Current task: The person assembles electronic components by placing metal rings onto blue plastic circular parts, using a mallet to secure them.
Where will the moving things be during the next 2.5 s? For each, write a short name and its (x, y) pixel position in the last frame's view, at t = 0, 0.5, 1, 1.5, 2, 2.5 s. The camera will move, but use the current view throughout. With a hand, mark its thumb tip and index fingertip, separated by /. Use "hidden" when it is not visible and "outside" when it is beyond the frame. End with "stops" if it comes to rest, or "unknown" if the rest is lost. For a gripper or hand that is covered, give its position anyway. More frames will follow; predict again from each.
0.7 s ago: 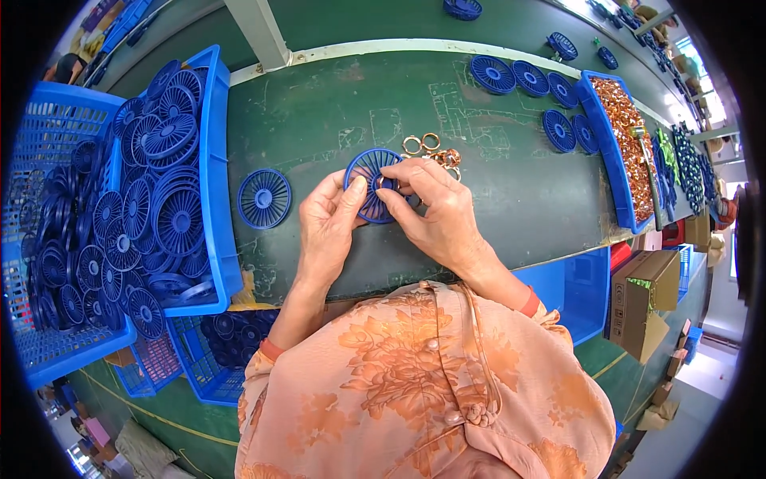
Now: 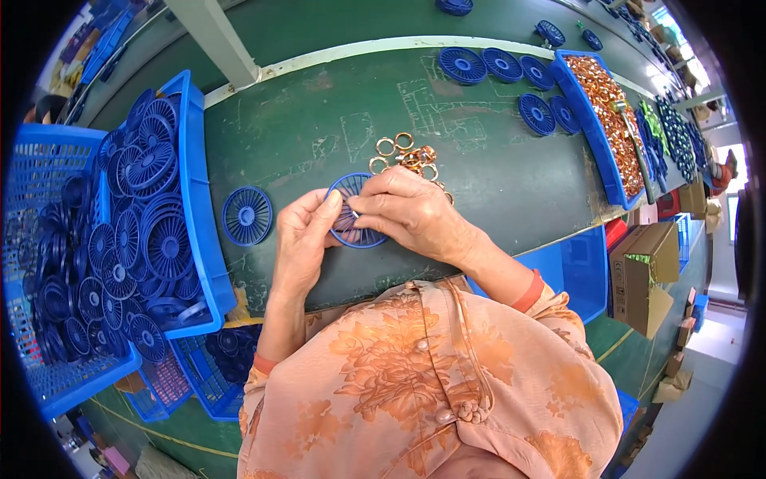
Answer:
blue plastic fan grille: (358, 211) (386, 221) (360, 93) (406, 64) stops
blue plastic fan grille: (247, 216) (247, 216) (247, 216) (247, 216) (264, 210) (334, 194)
copper-colored metal ring: (357, 212) (385, 221) (361, 99) hidden hidden hidden
copper-colored metal ring: hidden hidden hidden (422, 138) (387, 182) (372, 189)
left hand: (334, 193)/(351, 195) (379, 228)/(379, 203) (361, 107)/(362, 87) (395, 111)/(393, 79) (290, 211)/(257, 187) (292, 182)/(329, 180)
right hand: (363, 220)/(358, 201) (383, 249)/(379, 216) (405, 140)/(411, 138) (424, 147)/(427, 147) (405, 175)/(385, 157) (373, 201)/(364, 175)

